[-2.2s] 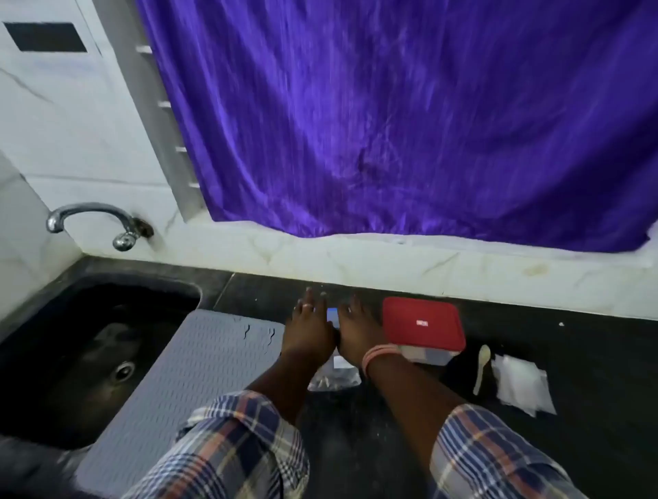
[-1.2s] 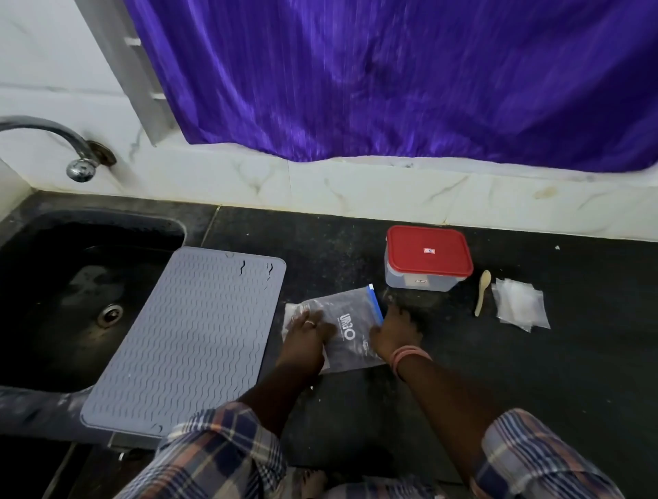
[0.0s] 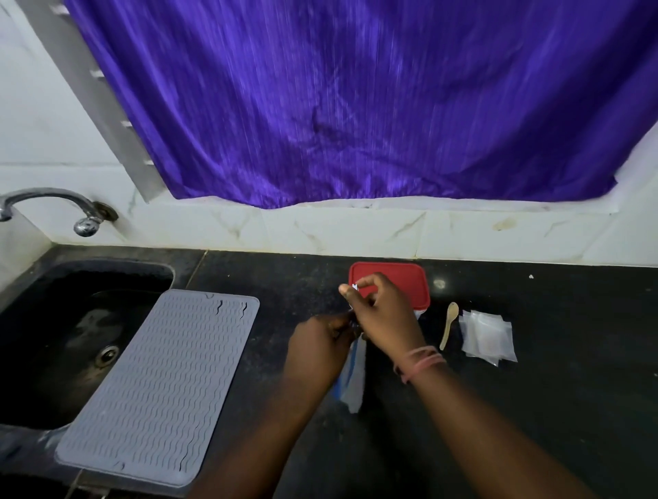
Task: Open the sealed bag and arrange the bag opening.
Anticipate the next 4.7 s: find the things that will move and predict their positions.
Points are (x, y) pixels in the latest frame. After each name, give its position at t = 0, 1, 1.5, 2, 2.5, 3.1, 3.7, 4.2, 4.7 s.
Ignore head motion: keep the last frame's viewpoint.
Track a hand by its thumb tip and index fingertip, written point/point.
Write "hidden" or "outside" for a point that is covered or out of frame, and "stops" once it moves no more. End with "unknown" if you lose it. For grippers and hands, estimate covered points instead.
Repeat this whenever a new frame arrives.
clear zip bag with blue seal: (352, 368) (340, 314) (339, 307) (368, 355) (362, 356) (338, 349) (344, 365) (342, 361) (335, 345)
left hand: (354, 328)/(362, 323) (315, 272)/(323, 274) (315, 258)/(319, 261) (352, 324)/(356, 327) (350, 328)/(356, 334) (330, 327)/(336, 337) (322, 362)/(344, 350) (338, 342)/(343, 352) (308, 318)/(324, 327)
right hand: (344, 287)/(355, 288) (361, 301)/(365, 306) (363, 298)/(363, 303) (355, 331)/(355, 333) (348, 344)/(354, 343) (354, 337)/(353, 340) (365, 355)/(353, 343) (364, 328)/(359, 325) (353, 357)/(347, 352)

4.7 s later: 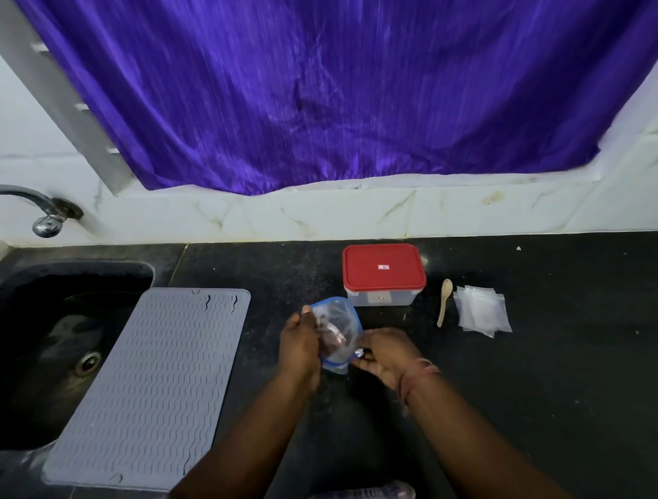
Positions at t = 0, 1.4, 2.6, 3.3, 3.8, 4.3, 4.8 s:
clear zip bag with blue seal: (337, 333) (338, 318) (329, 328) (330, 316) (337, 323) (339, 335) (325, 345)
left hand: (306, 308)/(324, 316) (317, 313)/(322, 316) (306, 334)/(319, 327) (323, 320)/(343, 319) (333, 334)/(329, 321) (322, 329)/(335, 335) (329, 304)/(332, 325)
right hand: (355, 343)/(349, 338) (357, 310)/(357, 310) (342, 331)/(338, 339) (352, 308)/(348, 325) (348, 323)/(346, 322) (359, 335)/(345, 340) (336, 329)/(337, 334)

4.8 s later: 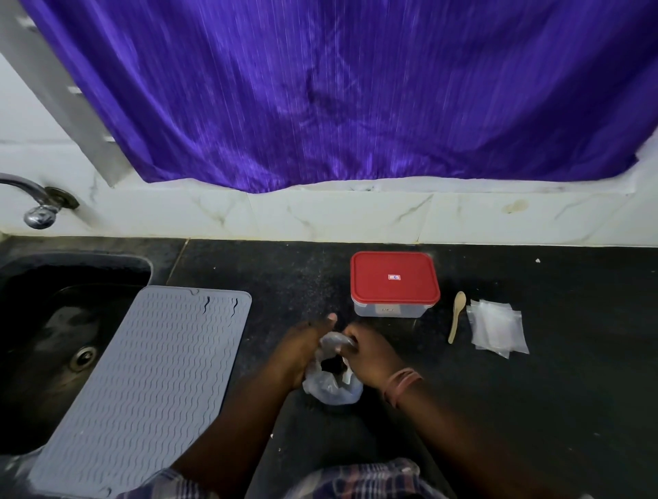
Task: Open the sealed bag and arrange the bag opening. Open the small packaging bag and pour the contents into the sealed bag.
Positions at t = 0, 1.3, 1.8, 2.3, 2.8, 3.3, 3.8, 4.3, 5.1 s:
clear zip bag with blue seal: (332, 372) (347, 367) (327, 365) (345, 357) (344, 359) (353, 358) stops
small clear plastic pouch: (497, 326) (497, 326) (497, 326) (497, 326) (497, 326) (497, 326) (501, 328) (501, 331) (394, 343)
left hand: (336, 319)/(338, 340) (338, 366)/(338, 362) (299, 347)/(303, 348) (332, 375)/(318, 340) (325, 337)/(324, 342) (348, 328)/(349, 323) (423, 349)/(428, 351) (452, 332)/(457, 347) (384, 345)/(386, 347)
right hand: (342, 345)/(342, 350) (359, 346)/(339, 358) (339, 382)/(335, 338) (364, 333)/(363, 339) (366, 353)/(363, 327) (425, 327)/(420, 333) (486, 344)/(479, 343) (482, 354)/(476, 354) (388, 350)/(392, 345)

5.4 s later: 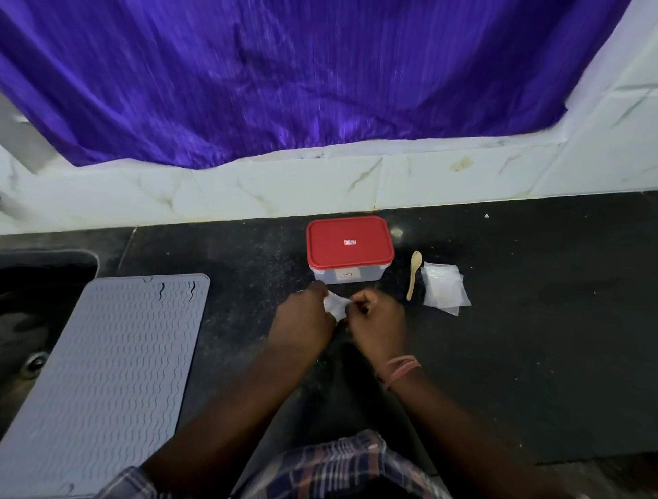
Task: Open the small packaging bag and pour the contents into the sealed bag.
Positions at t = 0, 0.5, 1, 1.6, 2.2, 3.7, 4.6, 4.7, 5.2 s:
small clear plastic pouch: (336, 305) (309, 288) (263, 293) (272, 309) (276, 313) (262, 302) (255, 309) (260, 311) (272, 302)
small wooden spoon: (413, 274) (415, 268) (388, 281) (316, 314) (314, 314) (292, 308) (312, 308) (315, 317) (306, 323)
left hand: (329, 308)/(327, 298) (292, 285)/(306, 292) (252, 298)/(256, 283) (290, 326)/(274, 308) (291, 325)/(280, 314) (271, 319)/(267, 302) (259, 321)/(260, 319) (261, 322)/(263, 327) (277, 322)/(280, 328)
right hand: (352, 305)/(348, 307) (408, 281)/(413, 282) (382, 296)/(385, 301) (328, 328)/(324, 315) (317, 328)/(320, 323) (309, 313)/(303, 315) (324, 311)/(323, 311) (326, 319)/(329, 323) (321, 322)/(316, 329)

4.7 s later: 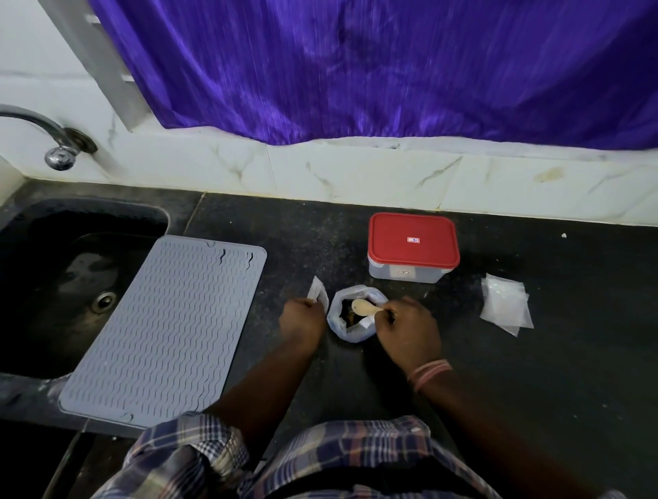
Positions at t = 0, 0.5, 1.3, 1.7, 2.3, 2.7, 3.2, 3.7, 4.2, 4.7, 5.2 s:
small clear plastic pouch: (318, 293) (327, 287) (330, 285) (323, 285) (336, 288) (337, 290) (311, 289) (325, 291) stops
small wooden spoon: (368, 309) (356, 313) (359, 315) (371, 308) (353, 291) (344, 285) (370, 295) (360, 308) (360, 310) (370, 315) (378, 312)
left hand: (314, 303)/(314, 308) (328, 306)/(328, 312) (331, 306)/(332, 314) (323, 300)/(327, 307) (329, 288)/(329, 291) (323, 286)/(329, 287) (298, 293)/(299, 292) (323, 305)/(324, 312) (331, 306)/(343, 306) (334, 307)/(342, 305) (323, 299)/(339, 298)
right hand: (383, 313)/(384, 318) (375, 316)/(368, 322) (373, 319)/(363, 322) (393, 315)/(387, 317) (374, 294)/(364, 303) (356, 308)/(354, 286) (386, 301)/(384, 301) (372, 314)/(370, 315) (369, 316)/(369, 315) (387, 317)/(382, 320) (396, 316)/(388, 321)

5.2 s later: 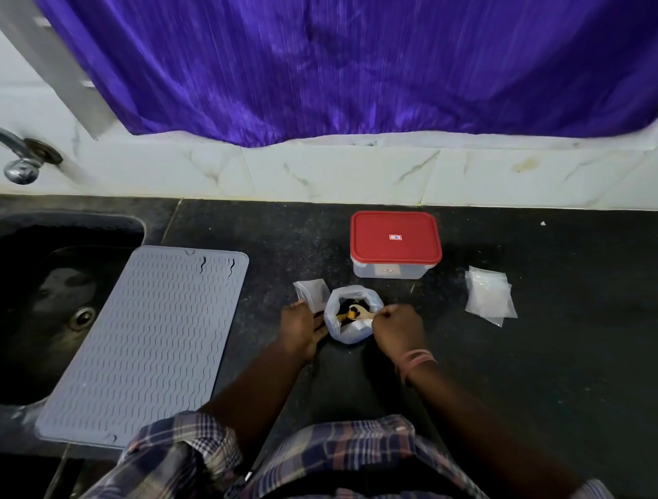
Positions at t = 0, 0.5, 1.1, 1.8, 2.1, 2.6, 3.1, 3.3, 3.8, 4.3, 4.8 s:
small clear plastic pouch: (311, 294) (312, 290) (320, 292) (320, 293) (304, 291) (288, 293) (280, 294) (278, 291) (324, 269) (341, 302) (356, 321)
small wooden spoon: (363, 313) (347, 292) (330, 292) (333, 287) (360, 307) (343, 295) (342, 282) (345, 295) hidden hidden hidden
left hand: (307, 303)/(323, 301) (302, 291)/(306, 291) (304, 289)/(311, 292) (306, 292)/(314, 295) (290, 288)/(300, 294) (275, 294)/(283, 293) (264, 289)/(266, 293) (264, 289)/(263, 291) (309, 257)/(317, 254) (342, 289)/(345, 285) (360, 301)/(363, 304)
right hand: (381, 316)/(373, 321) (369, 297)/(358, 298) (339, 298)/(342, 304) (347, 307)/(345, 288) (376, 308)/(378, 317) (354, 299)/(351, 293) (354, 284)/(354, 288) (355, 295)/(358, 299) (336, 275)/(333, 246) (356, 289)/(352, 288) (371, 303)/(370, 309)

